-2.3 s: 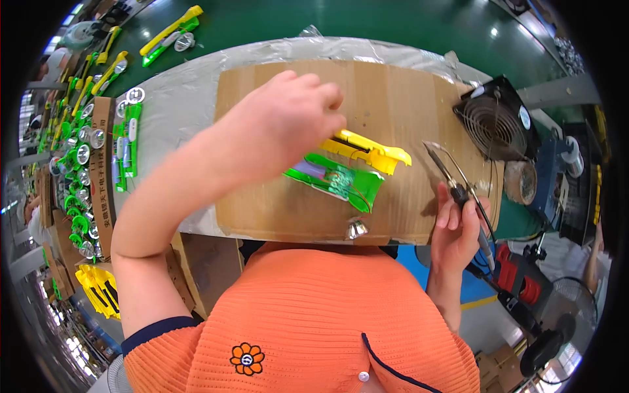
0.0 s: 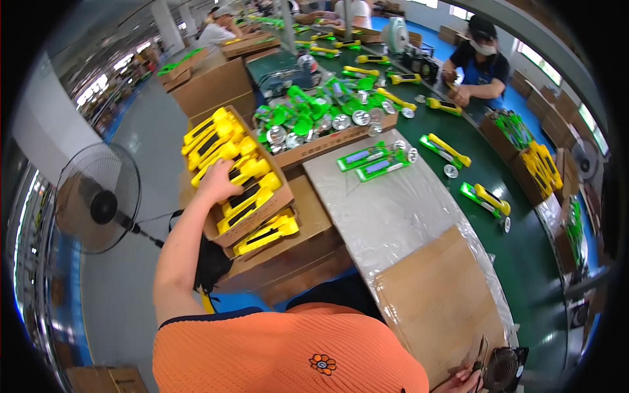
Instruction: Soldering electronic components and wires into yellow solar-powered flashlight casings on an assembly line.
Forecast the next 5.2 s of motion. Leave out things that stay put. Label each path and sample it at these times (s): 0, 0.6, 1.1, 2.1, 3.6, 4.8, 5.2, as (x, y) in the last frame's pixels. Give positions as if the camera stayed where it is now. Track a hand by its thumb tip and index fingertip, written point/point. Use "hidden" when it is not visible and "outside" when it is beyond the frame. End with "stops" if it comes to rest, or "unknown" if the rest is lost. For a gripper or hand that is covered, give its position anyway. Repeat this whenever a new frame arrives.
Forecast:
soldering iron with solder feed tube: (478, 365) (475, 371) (473, 374) (471, 376) (475, 378) (428, 348) (428, 347)
yellow casing with solar panel: hidden hidden (435, 274) (437, 308) stops
yellow casing with solar panel: hidden (233, 114) (459, 252) (502, 256) (486, 267) stops
green casing with circuit board and reflector: (383, 167) (383, 167) (383, 167) (383, 167) (415, 304) stops
left hand: (239, 190)/(233, 168) (235, 150)/(228, 129) (419, 263)/(443, 251) (501, 255)/(500, 251) (403, 300)/(423, 295) (409, 303)/(417, 301) (409, 303)/(417, 301)
right hand: (470, 371)/(474, 371) (475, 376)/(471, 379) (473, 381)/(469, 384) (471, 382)/(468, 386) (475, 387)/(468, 390) (433, 354)/(438, 357) (432, 353)/(438, 356)

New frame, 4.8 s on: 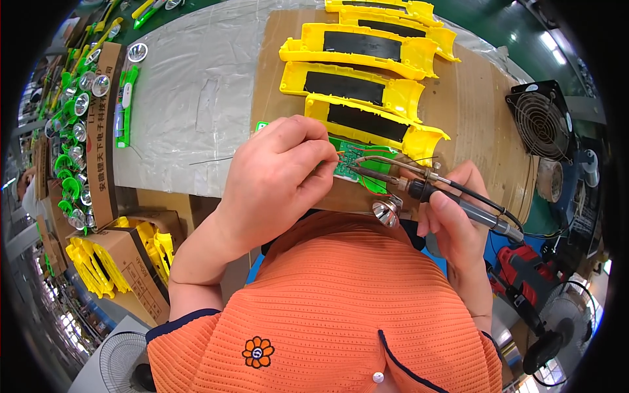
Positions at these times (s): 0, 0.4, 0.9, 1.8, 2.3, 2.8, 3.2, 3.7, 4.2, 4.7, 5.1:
soldering iron with solder feed tube: (421, 191) (418, 190) (418, 188) (484, 185) (460, 159) (459, 169) (452, 168) (460, 170) (468, 171) (483, 183) (484, 185)
yellow casing with solar panel: (371, 124) (371, 124) (371, 124) (371, 124) (376, 128) (406, 151) (403, 151) (404, 150) (412, 154) (419, 154) (423, 155)
green casing with circuit board and reflector: (339, 157) (340, 158) (339, 158) (375, 180) stops
left hand: (323, 163)/(327, 155) (323, 163)/(327, 155) (322, 163)/(328, 155) (383, 178)/(399, 165) (322, 125)/(325, 113) (371, 141)/(370, 139) (371, 138)/(367, 137) (370, 136)/(365, 136) (369, 135)/(364, 136) (373, 137)/(371, 134) (384, 172)/(390, 158)
right hand: (435, 195)/(447, 187) (433, 196)/(446, 186) (433, 194)/(444, 187) (501, 191)/(498, 190) (477, 168)/(479, 162) (476, 168)/(480, 168) (468, 168)/(474, 168) unknown

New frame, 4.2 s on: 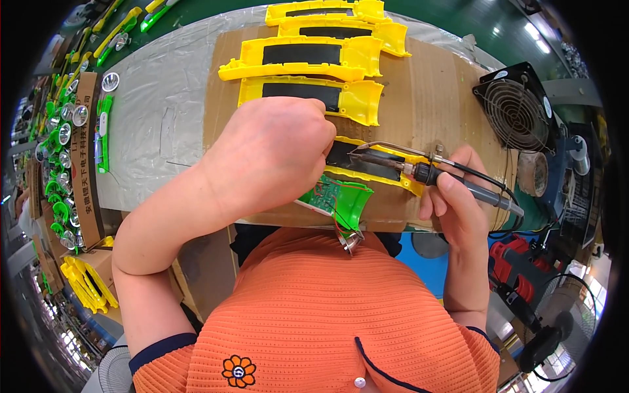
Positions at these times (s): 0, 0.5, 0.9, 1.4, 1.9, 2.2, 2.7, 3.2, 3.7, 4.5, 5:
soldering iron with solder feed tube: (426, 174) (446, 184) (448, 187) (444, 183) (438, 168) (421, 176) (407, 172) (404, 171) (419, 173) (439, 185) (444, 188)
yellow casing with solar panel: (364, 161) (369, 161) (368, 163) (368, 163) (372, 150) (372, 155) (365, 153) hidden hidden (368, 156) (362, 148)
left hand: (313, 148)/(309, 148) (315, 149)/(313, 146) (323, 185)/(327, 170) (307, 171)/(301, 148) (325, 120)/(329, 112) (317, 138)/(322, 136) (321, 139)/(321, 135) unknown
right hand: (440, 175)/(446, 172) (461, 189)/(463, 184) (462, 191)/(462, 187) (462, 189)/(462, 183) (453, 174)/(455, 171) (440, 178)/(449, 172) (420, 176)/(432, 174) (418, 175)/(429, 173) (433, 177)/(443, 175) (453, 190)/(460, 188) (456, 194)/(460, 191)

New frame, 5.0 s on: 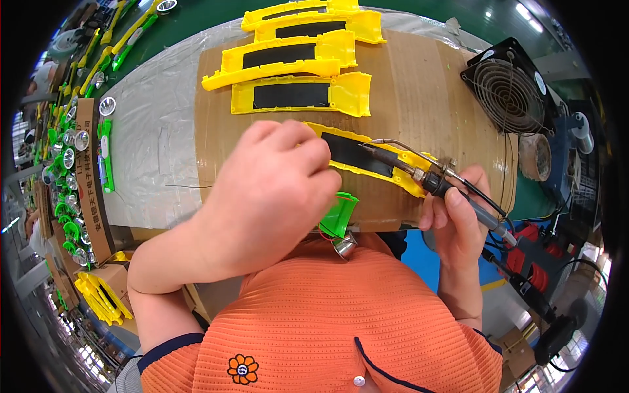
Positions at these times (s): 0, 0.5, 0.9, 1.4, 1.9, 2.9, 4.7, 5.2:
soldering iron with solder feed tube: (436, 184) (449, 184) (463, 183) (438, 192) (429, 186) (428, 183) (455, 196) (441, 207)
green casing with circuit board and reflector: (332, 211) (332, 211) (332, 211) (332, 211) (332, 211) (332, 211) (332, 211) (315, 169)
left hand: (322, 190)/(323, 180) (353, 171)/(352, 163) (359, 163)/(348, 155) (352, 167)/(346, 158) (348, 161)/(341, 155) (346, 160)/(340, 153) (211, 162)/(201, 165) (297, 189)/(307, 180)
right hand: (449, 189)/(455, 185) (466, 189)/(463, 183) (479, 190)/(479, 182) (449, 199)/(462, 190) (438, 194)/(450, 187) (439, 192)/(451, 185) (474, 199)/(471, 189) (461, 210)/(461, 199)

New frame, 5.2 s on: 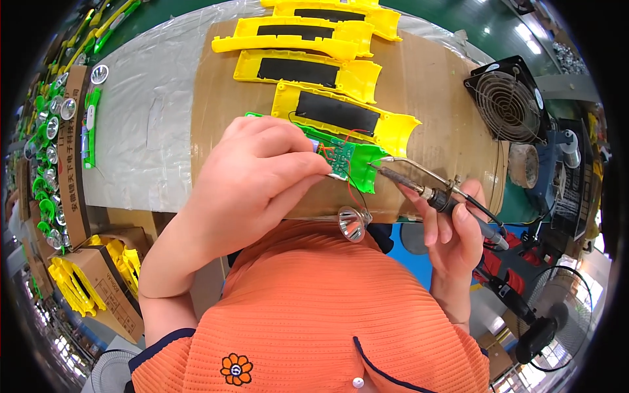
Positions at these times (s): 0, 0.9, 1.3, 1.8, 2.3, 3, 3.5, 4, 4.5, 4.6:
soldering iron with solder feed tube: (441, 201) (407, 202) (405, 202) (453, 185) (465, 165) (465, 162) (466, 165) (470, 154) (476, 164) (474, 157)
yellow casing with solar panel: (341, 115) (341, 115) (341, 115) (341, 115) (361, 116) (355, 160) outside outside stops
green casing with circuit board and reflector: (322, 152) (339, 160) (341, 159) (341, 161) (329, 156) (338, 193) outside outside stops
green casing with circuit board and reflector: (90, 126) (90, 126) (90, 126) (90, 126) (90, 126) (90, 126) (90, 126) (83, 114) (124, 72) (196, 91)
left hand: (302, 171)/(315, 162) (309, 174)/(317, 166) (305, 183)/(312, 170) (314, 182)/(307, 177) (316, 120)/(338, 95) (298, 190)/(328, 158) outside (105, 108)/(84, 114) (137, 100)/(124, 80) (190, 118)/(189, 79)
right hand: (461, 204)/(460, 195) (419, 211)/(433, 201) (418, 210)/(431, 203) (468, 189)/(470, 190) (480, 171)/(478, 173) (480, 169)/(478, 172) (477, 171)/(478, 176) (485, 163)/(473, 167) (488, 168)/(480, 185) (485, 164)/(479, 184)

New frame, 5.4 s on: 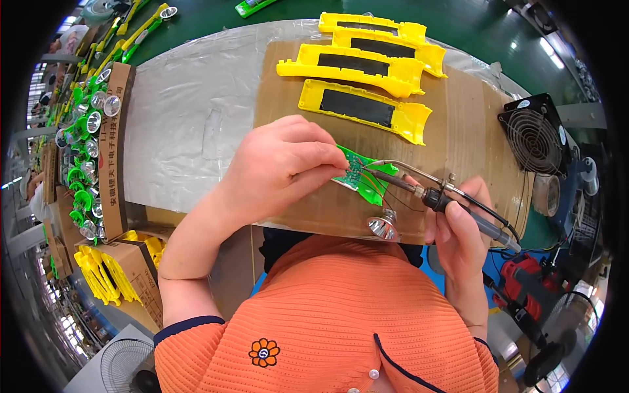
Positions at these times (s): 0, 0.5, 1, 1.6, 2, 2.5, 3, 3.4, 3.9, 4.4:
soldering iron with solder feed tube: (435, 199) (419, 197) (415, 196) (466, 187) (473, 179) (444, 145) (447, 173) (433, 170) (428, 168) (441, 170)
yellow casing with solar panel: (362, 108) (362, 108) (362, 108) (362, 108) (362, 108) (368, 113) (399, 153) stops
green casing with circuit board and reflector: (349, 168) (347, 167) (350, 168) (350, 169) (354, 155) stops
left hand: (331, 170)/(339, 159) (331, 170)/(333, 164) (332, 169)/(332, 163) (329, 171)/(330, 166) (380, 203)/(402, 191) (325, 114)/(323, 104) (356, 129)/(361, 128) (357, 131)/(359, 130) stops
right hand: (451, 203)/(459, 196) (432, 201)/(443, 196) (428, 200)/(439, 196) (483, 190)/(481, 193) (490, 185)/(487, 187) (462, 154)/(464, 153) (462, 174)/(470, 171) (445, 172)/(457, 171) (440, 171)/(450, 170) (452, 172)/(460, 171)

